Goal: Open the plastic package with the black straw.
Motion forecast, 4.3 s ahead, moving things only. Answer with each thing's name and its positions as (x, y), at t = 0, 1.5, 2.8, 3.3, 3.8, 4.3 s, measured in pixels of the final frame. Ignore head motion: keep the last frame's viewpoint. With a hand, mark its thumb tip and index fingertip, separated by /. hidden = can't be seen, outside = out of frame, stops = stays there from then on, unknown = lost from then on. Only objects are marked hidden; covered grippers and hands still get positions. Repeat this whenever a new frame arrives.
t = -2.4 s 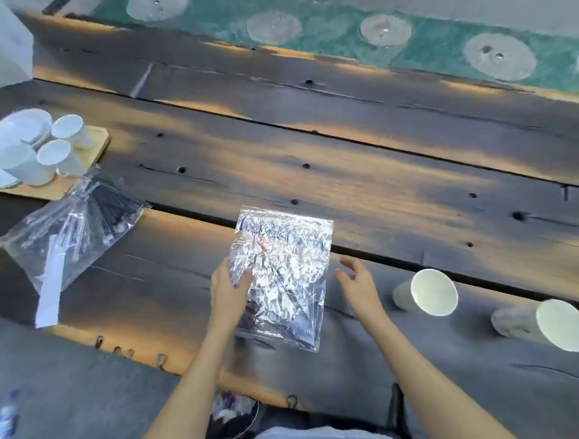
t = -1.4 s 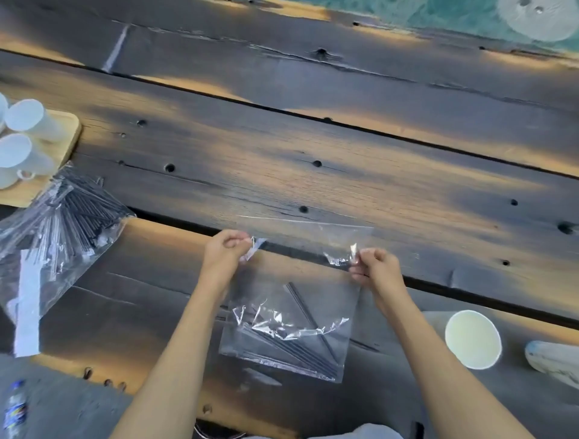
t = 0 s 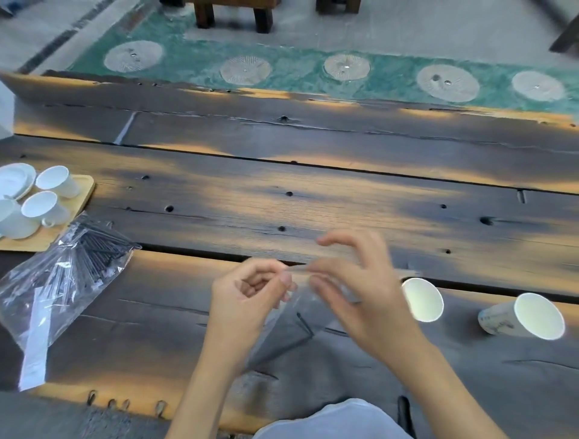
clear plastic bag: (303, 317) (308, 317) (308, 290) (305, 288) (316, 312) (326, 309)
bunch of black straws: (285, 344) (288, 349) (291, 327) (323, 335) (371, 367) (363, 354)
left hand: (288, 274)/(288, 271) (296, 279)/(299, 274) (262, 248)/(272, 250) (230, 254)/(232, 247) (193, 244)/(206, 249) (291, 278)/(285, 274)
right hand: (316, 270)/(314, 263) (299, 275)/(299, 271) (374, 273)/(368, 239) (367, 271)/(354, 280) (375, 276)/(364, 283) (369, 279)/(357, 283)

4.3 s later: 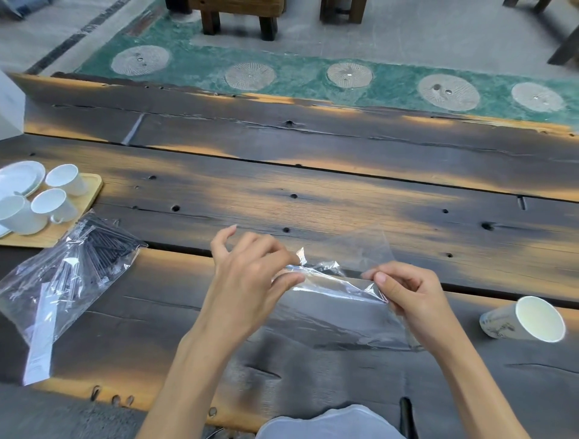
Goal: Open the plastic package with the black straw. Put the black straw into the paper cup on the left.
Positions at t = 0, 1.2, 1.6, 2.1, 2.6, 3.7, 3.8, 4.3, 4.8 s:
clear plastic bag: (335, 303) (338, 313) (334, 313) (336, 310) (269, 316) (305, 277) (316, 270) (360, 317) (358, 320)
bunch of black straws: (371, 347) (375, 359) (375, 359) (380, 357) hidden (280, 307) (281, 298) (282, 339) (264, 308)
bunch of transparent wrapped straws: hidden hidden hidden hidden hidden hidden hidden (278, 335) (260, 299)
left hand: (301, 272)/(295, 269) (294, 251)/(291, 252) (333, 282)/(330, 234) (287, 259)/(281, 269) (295, 246)/(292, 265) (276, 220)/(281, 206) (242, 220)/(251, 217) (270, 285)/(289, 288) (280, 278)/(280, 269)
right hand: (376, 275)/(364, 279) (379, 283)/(374, 298) (373, 280)/(383, 304) (376, 262)/(367, 287) (321, 267)/(311, 268) (313, 268)/(321, 281) (330, 253)/(334, 272) (403, 215)/(412, 238) (404, 300)/(379, 286)

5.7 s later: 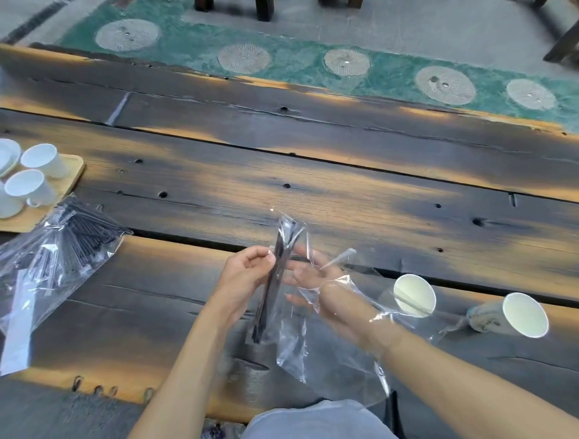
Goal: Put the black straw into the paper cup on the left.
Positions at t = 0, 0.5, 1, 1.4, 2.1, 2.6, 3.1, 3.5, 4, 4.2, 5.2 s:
clear plastic bag: (335, 317) (338, 317) (344, 311) (351, 328) (354, 328) (301, 295) (275, 295) (262, 303) (252, 301) (249, 302) (246, 300)
bunch of black straws: (272, 285) (281, 296) (304, 296) (313, 313) (327, 305) (355, 284) (371, 261) (366, 256) (355, 308) (354, 306) (336, 287)
bunch of transparent wrapped straws: (274, 276) (284, 287) (307, 288) (311, 300) (325, 297) (359, 275) (371, 255) (366, 251) (354, 309) (356, 307) (351, 290)
left hand: (277, 258)/(280, 257) (290, 262)/(285, 260) (284, 257)/(283, 259) (301, 235)/(303, 241) (327, 251)/(329, 255) (252, 246)/(253, 255) (222, 269)/(227, 275) (215, 275)/(222, 281) (215, 265)/(218, 273) (209, 270)/(214, 276) (221, 259)/(219, 247)
right hand: (287, 272)/(289, 251) (288, 270)/(290, 262) (299, 270)/(296, 261) (290, 294)/(286, 292) (310, 272)/(304, 282) (368, 260)/(348, 265) (384, 239)/(379, 244) (376, 235)/(378, 236) (347, 282)/(345, 285) (346, 284)/(348, 284) (280, 298)/(277, 287)

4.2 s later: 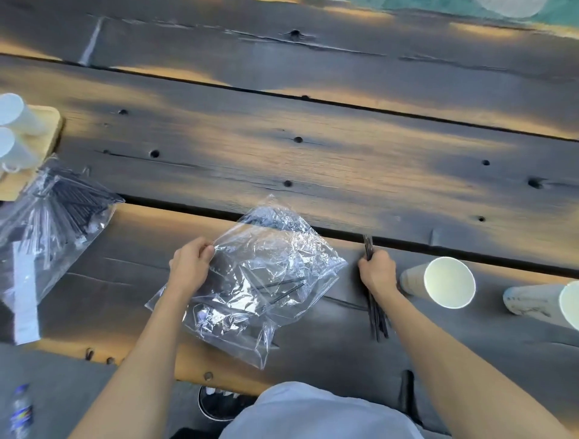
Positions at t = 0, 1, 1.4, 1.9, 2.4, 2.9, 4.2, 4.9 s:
clear plastic bag: (255, 281) (251, 284) (249, 303) (249, 296) (252, 286) (204, 266) (196, 272) (196, 272)
bunch of black straws: (374, 290) (355, 277) (355, 277) (355, 277) (355, 277) (357, 277) (366, 281) (348, 276)
bunch of transparent wrapped straws: (375, 288) (371, 266) stops
left hand: (208, 246)/(215, 253) (221, 234)/(218, 220) (256, 302)/(251, 296) (266, 290)/(242, 260) (265, 286)/(239, 256) (208, 275)/(185, 264) (364, 293)/(352, 296) (346, 282)/(351, 288)
right hand: (365, 260)/(366, 260) (289, 279)/(286, 264) (286, 292)/(285, 269) (304, 285)/(286, 266) (297, 271)/(301, 282) (367, 301)/(361, 307) (388, 303)/(389, 299) (373, 298)/(369, 293)

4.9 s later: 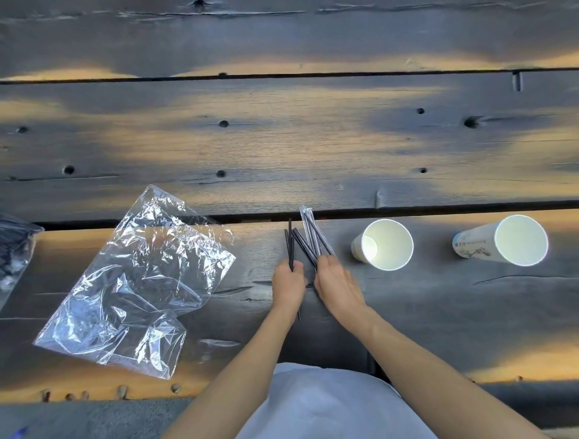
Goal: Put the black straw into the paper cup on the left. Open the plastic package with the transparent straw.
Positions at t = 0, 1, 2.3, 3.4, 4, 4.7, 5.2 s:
bunch of black straws: (294, 258) (293, 260) (441, 235) (399, 240) stops
bunch of transparent wrapped straws: (316, 240) (316, 240) (326, 258) (323, 246) (310, 256) (314, 266) (310, 266)
left hand: (296, 264)/(303, 269) (302, 268)/(311, 264) (322, 262)/(318, 239) (326, 254)/(317, 249) (315, 256)/(317, 262) (315, 275)/(321, 286) (315, 275)/(326, 277)
right hand: (325, 274)/(321, 269) (282, 272)/(283, 251) (452, 227)/(449, 231) (468, 290)/(464, 281) (329, 277)/(326, 264) (320, 252)/(303, 254) (309, 259)/(301, 264)

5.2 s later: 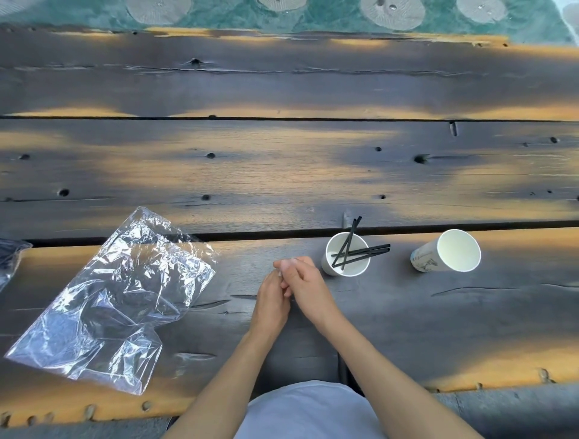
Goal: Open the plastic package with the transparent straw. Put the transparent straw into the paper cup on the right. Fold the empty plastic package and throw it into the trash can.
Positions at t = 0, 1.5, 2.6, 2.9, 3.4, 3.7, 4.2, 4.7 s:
clear plastic bag: (119, 303) (119, 303) (138, 292) (165, 278) (193, 275) (200, 285) (208, 290) (229, 293)
bunch of transparent wrapped straws: (281, 274) (471, 254) hidden hidden hidden hidden (415, 256) (415, 256)
left hand: (287, 284)/(296, 285) (412, 293)/(413, 296) (131, 369)/(128, 383) (152, 352)/(149, 355) (176, 361)/(171, 367) (169, 344)/(172, 362) (236, 298)/(213, 265) (163, 274)/(177, 271)
right hand: (279, 264)/(273, 270) (476, 250)/(477, 246) (219, 336)/(215, 338) (216, 297)/(223, 304) (248, 262)/(246, 260) (258, 250)/(248, 247) (240, 265)/(235, 263) (264, 281)/(251, 281)

